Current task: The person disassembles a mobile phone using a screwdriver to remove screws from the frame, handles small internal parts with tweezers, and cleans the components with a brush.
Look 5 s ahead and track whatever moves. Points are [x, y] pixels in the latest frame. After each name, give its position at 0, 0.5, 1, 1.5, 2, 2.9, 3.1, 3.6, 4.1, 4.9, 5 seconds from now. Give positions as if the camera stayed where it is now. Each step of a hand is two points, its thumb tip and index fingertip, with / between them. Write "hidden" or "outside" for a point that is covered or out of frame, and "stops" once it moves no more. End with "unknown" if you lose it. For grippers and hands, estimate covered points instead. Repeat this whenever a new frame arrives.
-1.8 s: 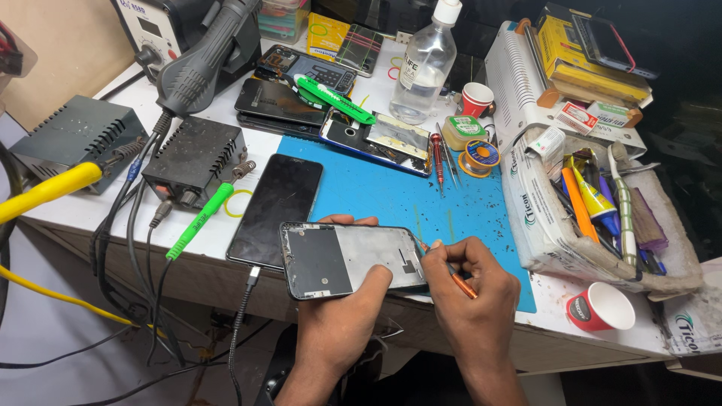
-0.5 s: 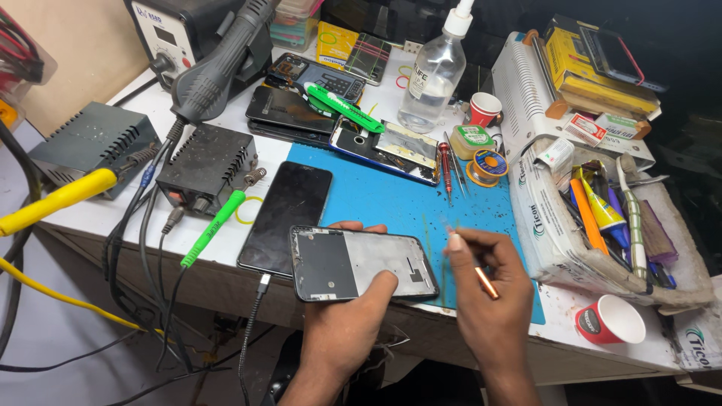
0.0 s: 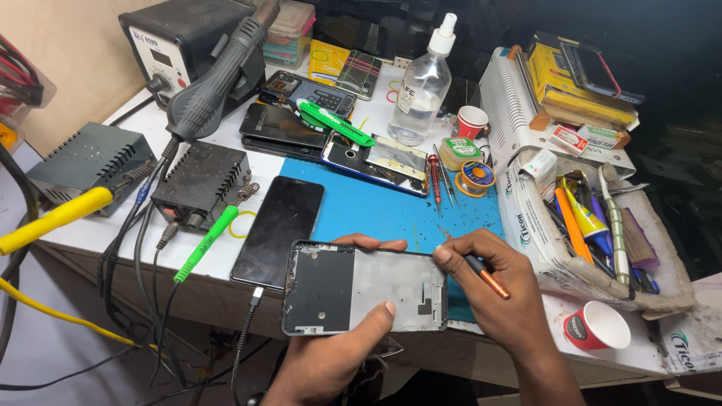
grey and black phone frame: [364, 289] [369, 291] [367, 274] [372, 240] stops
copper screwdriver with black grip: [474, 264] [538, 272] [575, 257] [486, 259] [485, 251] [479, 249] [477, 249] [480, 254] [477, 253] [478, 244] [477, 242]
left hand: [388, 309]/[374, 246] [386, 311]/[375, 241] [382, 287]/[378, 233] [386, 238]/[387, 213] stops
right hand: [442, 252]/[444, 258] [508, 257]/[501, 239] [542, 256]/[523, 248] [469, 265]/[476, 251] [469, 255]/[476, 243] [460, 253]/[466, 242] [461, 253]/[466, 242] [461, 255]/[468, 247] [460, 256]/[465, 247] [461, 247]/[469, 236] [459, 248]/[467, 237]

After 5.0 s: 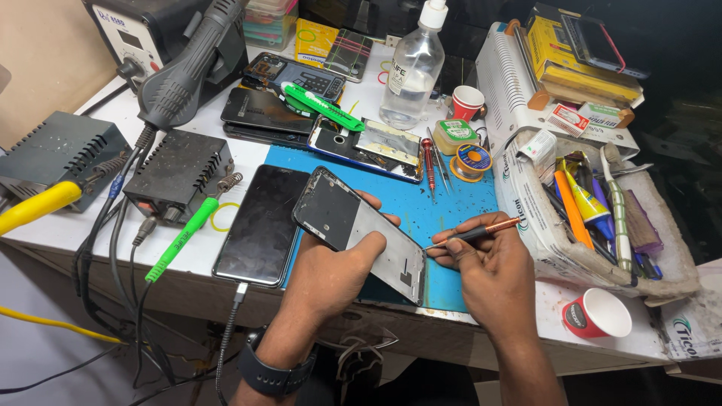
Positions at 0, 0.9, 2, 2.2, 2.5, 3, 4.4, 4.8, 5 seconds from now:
copper screwdriver with black grip: [473, 233] [425, 256] [456, 275] [706, 298] hidden hidden [473, 246] stops
right hand: [454, 240]/[462, 229] [423, 270]/[426, 249] [433, 273]/[454, 276] [560, 280]/[552, 263] outside outside [456, 246]/[457, 242] stops

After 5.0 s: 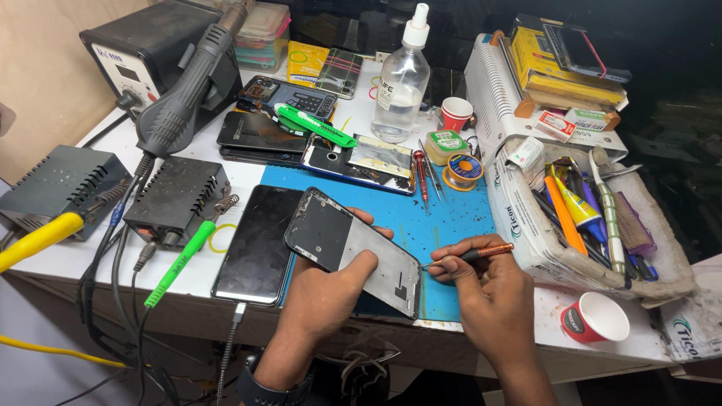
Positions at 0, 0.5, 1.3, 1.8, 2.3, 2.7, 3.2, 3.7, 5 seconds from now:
grey and black phone frame: [353, 254] [351, 254] [353, 254] [353, 253] [352, 254] [355, 258] [359, 279] [358, 284] [370, 272]
copper screwdriver with black grip: [468, 257] [469, 258] [469, 259] [464, 264] [462, 263] [490, 260] [471, 276] [464, 240] [429, 236]
metal tweezers: [432, 171] [432, 171] [432, 171] [432, 171] [432, 171] [432, 171] [432, 171] [432, 171] [459, 162]
left hand: [370, 255]/[368, 220] [370, 256]/[367, 221] [370, 256]/[368, 221] [371, 260]/[369, 221] [370, 259]/[368, 223] [368, 265]/[373, 216] [359, 274]/[381, 225] [355, 272]/[380, 226] [366, 242]/[309, 208]
right hand: [452, 256]/[454, 254] [450, 258]/[451, 254] [451, 257]/[452, 254] [449, 266]/[446, 265] [447, 270]/[443, 269] [462, 256]/[461, 245] [441, 268]/[442, 254] [460, 257]/[475, 225] [460, 173]/[470, 169]

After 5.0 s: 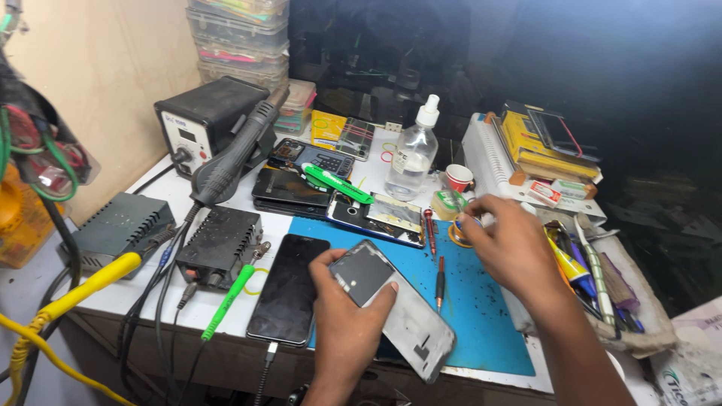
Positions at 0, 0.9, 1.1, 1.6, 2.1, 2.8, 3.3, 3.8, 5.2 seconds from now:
grey and black phone frame: [391, 309] [356, 328] [356, 330] [356, 328] [356, 330] [348, 329] [352, 325] [351, 310] [350, 309]
metal tweezers: [465, 217] [476, 369] [475, 371] [461, 366] [463, 368] [443, 344] [456, 342] [442, 320] [451, 323]
left hand: [389, 283]/[339, 251] [360, 320]/[312, 281] [360, 321]/[312, 284] [358, 322]/[311, 285] [359, 322]/[312, 285] [355, 324]/[307, 287] [355, 320]/[312, 283] [344, 302]/[311, 268] [348, 302]/[314, 266]
right hand: [466, 226]/[474, 223] [445, 348]/[448, 337] [444, 351]/[447, 338] [430, 346]/[435, 325] [428, 334]/[450, 334] [418, 320]/[441, 334] [421, 312]/[446, 328] [415, 304]/[433, 315] [423, 303]/[438, 312]

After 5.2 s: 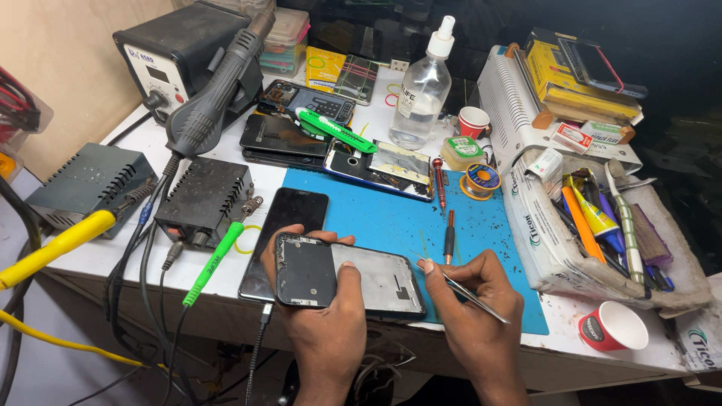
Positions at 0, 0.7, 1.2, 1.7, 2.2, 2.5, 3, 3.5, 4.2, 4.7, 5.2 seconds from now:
grey and black phone frame: [350, 277] [382, 255] [383, 255] [383, 256] [382, 256] [384, 257] [383, 256] [381, 257] [383, 259] [400, 309] [399, 307]
metal tweezers: [465, 293] [512, 352] [502, 345] [504, 346] [496, 348] [496, 349] [493, 337] [459, 294] [472, 304] [485, 343] [491, 346]
left hand: [347, 269]/[307, 229] [371, 215]/[340, 181] [369, 216]/[337, 181] [369, 217]/[337, 181] [369, 216]/[337, 181] [369, 216]/[337, 181] [366, 217]/[334, 183] [368, 215]/[336, 181] [367, 217]/[340, 189] [380, 247]/[368, 225] [378, 249]/[367, 226]
right hand: [432, 269]/[448, 278] [479, 328]/[489, 327] [469, 325]/[483, 326] [470, 325]/[482, 327] [464, 323]/[476, 327] [465, 323]/[476, 328] [455, 311]/[465, 306] [433, 281]/[443, 275] [444, 285]/[452, 282] [457, 321]/[466, 322] [455, 322]/[464, 323]

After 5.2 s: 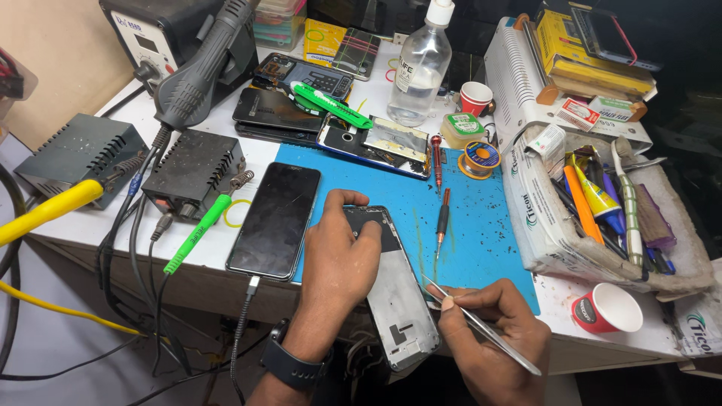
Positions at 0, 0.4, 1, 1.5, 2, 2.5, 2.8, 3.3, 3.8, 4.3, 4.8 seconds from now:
metal tweezers: [482, 326] [470, 317] [448, 298] [445, 288] [465, 227] [462, 235] [461, 238] [460, 233] [453, 237] [456, 232] [453, 227]
right hand: [446, 302]/[456, 303] [440, 295]/[451, 298] [422, 277]/[435, 277] [413, 265]/[428, 265] [433, 215]/[470, 201] [436, 238]/[468, 226] [440, 243]/[470, 229] [433, 236]/[460, 226] [429, 236]/[457, 227] [434, 232]/[458, 226] [429, 227]/[451, 216]

